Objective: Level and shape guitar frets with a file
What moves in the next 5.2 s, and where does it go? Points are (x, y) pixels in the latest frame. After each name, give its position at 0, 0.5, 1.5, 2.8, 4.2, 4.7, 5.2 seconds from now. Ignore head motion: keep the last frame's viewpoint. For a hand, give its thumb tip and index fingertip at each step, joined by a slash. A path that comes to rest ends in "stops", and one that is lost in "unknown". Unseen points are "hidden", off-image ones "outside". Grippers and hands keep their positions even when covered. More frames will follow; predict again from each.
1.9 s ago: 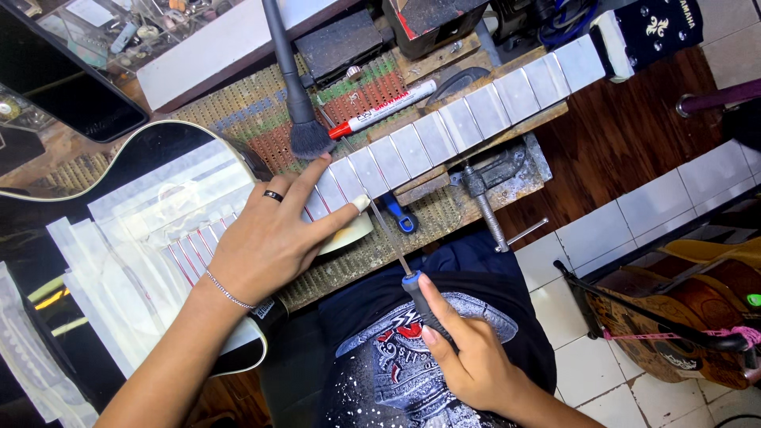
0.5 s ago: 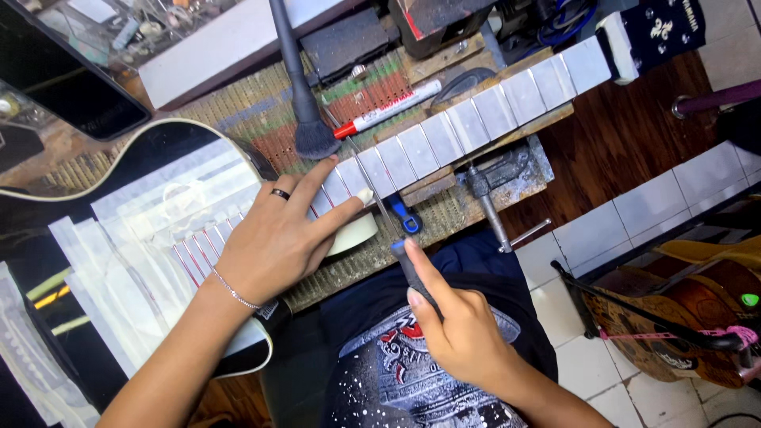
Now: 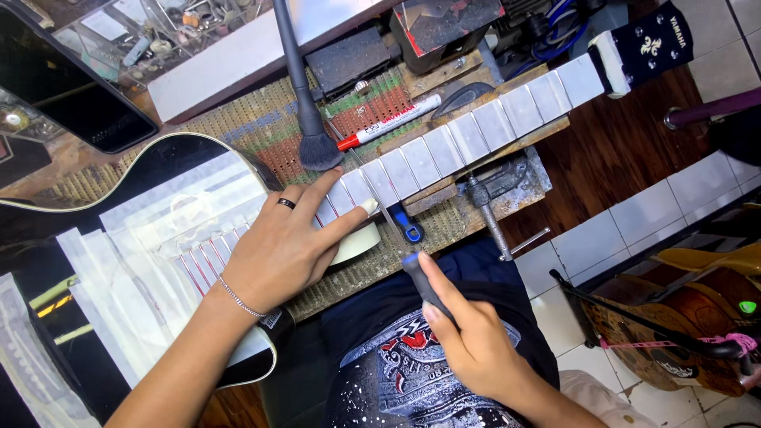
metal file with blue and gray handle: (410, 259) (415, 263) (420, 281) (421, 256) (425, 263) stops
right hand: (431, 310)/(425, 254) (437, 315)/(429, 260) (445, 327)/(435, 276) (444, 303)/(435, 253) (449, 309)/(439, 258) stops

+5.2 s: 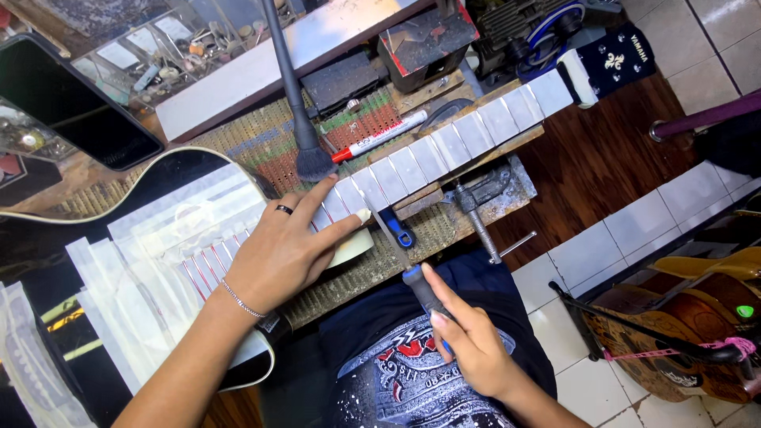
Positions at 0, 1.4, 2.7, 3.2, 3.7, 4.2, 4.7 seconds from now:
metal file with blue and gray handle: (411, 272) (406, 271) (395, 262) (401, 247) (399, 249) (401, 253) (410, 260)
left hand: (336, 239)/(357, 219) (335, 242)/(354, 222) (338, 239)/(355, 219) (331, 240)/(348, 222) (336, 235)/(349, 215) (331, 239)/(347, 208) (331, 239)/(345, 208)
right hand: (437, 317)/(426, 268) (427, 319)/(418, 268) (411, 311)/(407, 257) (432, 292)/(420, 247) (430, 293)/(416, 251) (427, 298)/(417, 251) (441, 301)/(425, 254)

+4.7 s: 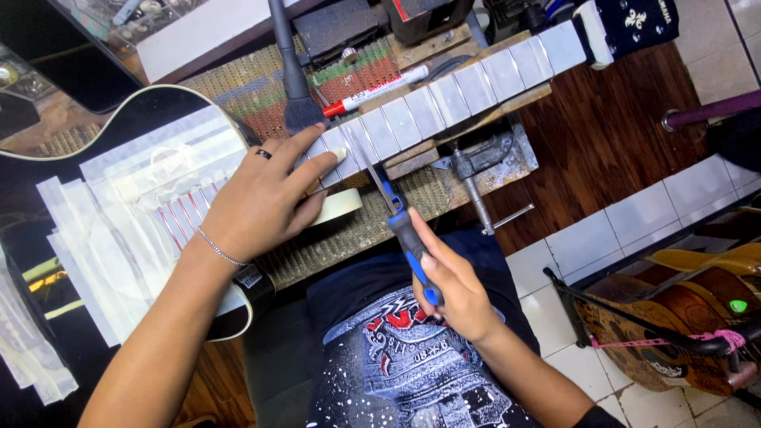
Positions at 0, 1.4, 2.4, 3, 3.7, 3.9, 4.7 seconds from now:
metal file with blue and gray handle: (397, 216) (384, 214) (383, 222) (380, 212) (383, 208) (397, 238) (396, 231)
left hand: (315, 190)/(330, 156) (323, 189)/(342, 168) (319, 190)/(339, 167) (320, 196)/(339, 169) (316, 188)/(332, 160) (318, 188)/(333, 158) (317, 195)/(326, 158)
right hand: (426, 259)/(413, 212) (401, 265)/(396, 210) (397, 278)/(393, 226) (395, 274)/(391, 220) (403, 257)/(395, 203) (420, 280)/(411, 231) (426, 267)/(411, 222)

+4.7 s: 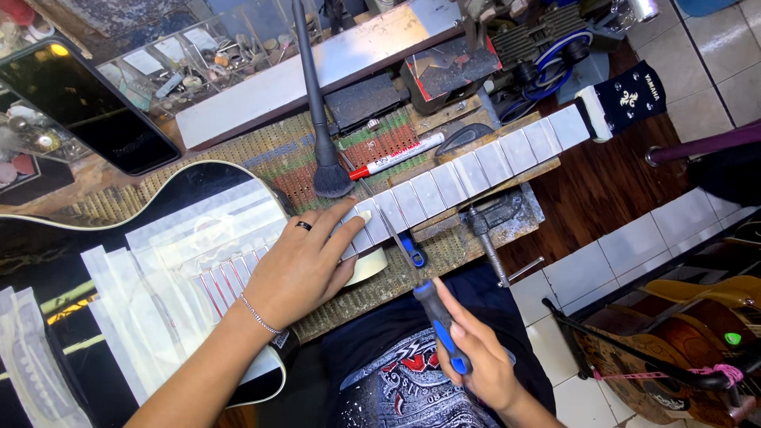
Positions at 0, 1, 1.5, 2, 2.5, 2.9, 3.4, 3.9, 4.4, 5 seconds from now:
metal file with blue and gray handle: (423, 288) (423, 310) (402, 256) (409, 272) (426, 305) (421, 294) (397, 258) (420, 300) (419, 292) (410, 272)
left hand: (350, 256)/(361, 222) (354, 251)/(373, 233) (356, 253)/(373, 235) (350, 249)/(367, 229) (350, 250)/(367, 230) (351, 252)/(370, 230) (348, 249)/(365, 226) (349, 253)/(368, 231) (352, 257)/(374, 235) (351, 249)/(370, 226)
right hand: (456, 325)/(437, 279) (429, 364)/(422, 319) (419, 316)/(409, 271) (421, 324)/(413, 278) (437, 349)/(428, 303) (434, 342)/(427, 295) (416, 313)/(407, 265) (433, 346)/(426, 299) (436, 339)/(427, 291) (427, 320)/(419, 270)

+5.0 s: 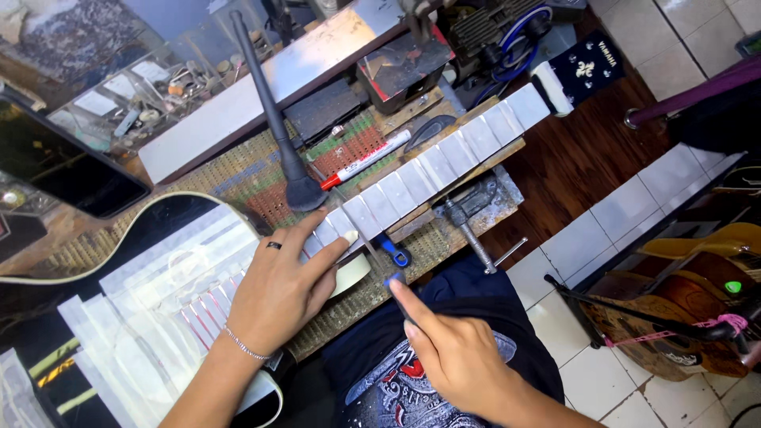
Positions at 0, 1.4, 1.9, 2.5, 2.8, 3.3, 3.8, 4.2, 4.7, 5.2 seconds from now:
metal file with blue and gray handle: (391, 279) (422, 288) (412, 293) (396, 282) (413, 305) (385, 305) (404, 271) (402, 267) (417, 274) (430, 284)
left hand: (329, 265)/(344, 240) (343, 261)/(322, 215) (346, 262)/(328, 223) (339, 265)/(351, 249) (338, 263)/(349, 246) (350, 264)/(357, 240) (351, 257)/(357, 241) (355, 265)/(359, 248) (348, 259)/(340, 235) (358, 253)/(324, 194)
right hand: (415, 325)/(400, 276) (447, 339)/(436, 286) (443, 339)/(425, 285) (420, 334)/(413, 283) (430, 350)/(422, 303) (414, 354)/(401, 299) (632, 379)/(641, 377) (602, 364)/(586, 332) (445, 313)/(430, 275) (463, 343)/(447, 285)

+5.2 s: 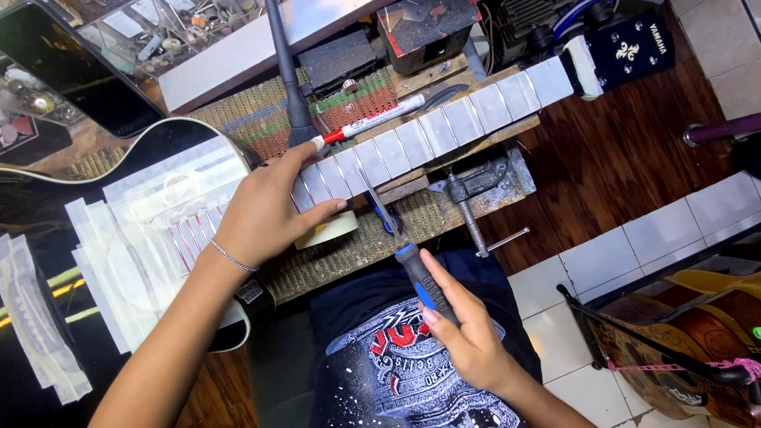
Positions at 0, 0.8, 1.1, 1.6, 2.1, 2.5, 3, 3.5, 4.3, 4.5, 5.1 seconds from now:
metal file with blue and gray handle: (405, 250) (388, 268) (385, 261) (372, 231) (377, 237) (380, 235) (390, 267) (385, 278) (370, 270) (377, 250) (380, 270)
left hand: (340, 207)/(316, 142) (328, 211)/(330, 194) (325, 204)/(330, 188) (328, 209)/(332, 195) (331, 213)/(329, 186) (329, 217)/(316, 170) (328, 214)/(308, 165) (302, 225)/(313, 210) stops
right hand: (426, 312)/(424, 254) (398, 323)/(398, 273) (395, 312)/(393, 264) (388, 295)/(387, 247) (400, 291)/(398, 246) (404, 286)/(398, 240) (411, 319)/(406, 273) (409, 335)/(406, 282) (383, 327)/(381, 284) (399, 308)/(396, 259) (401, 326)/(397, 278)

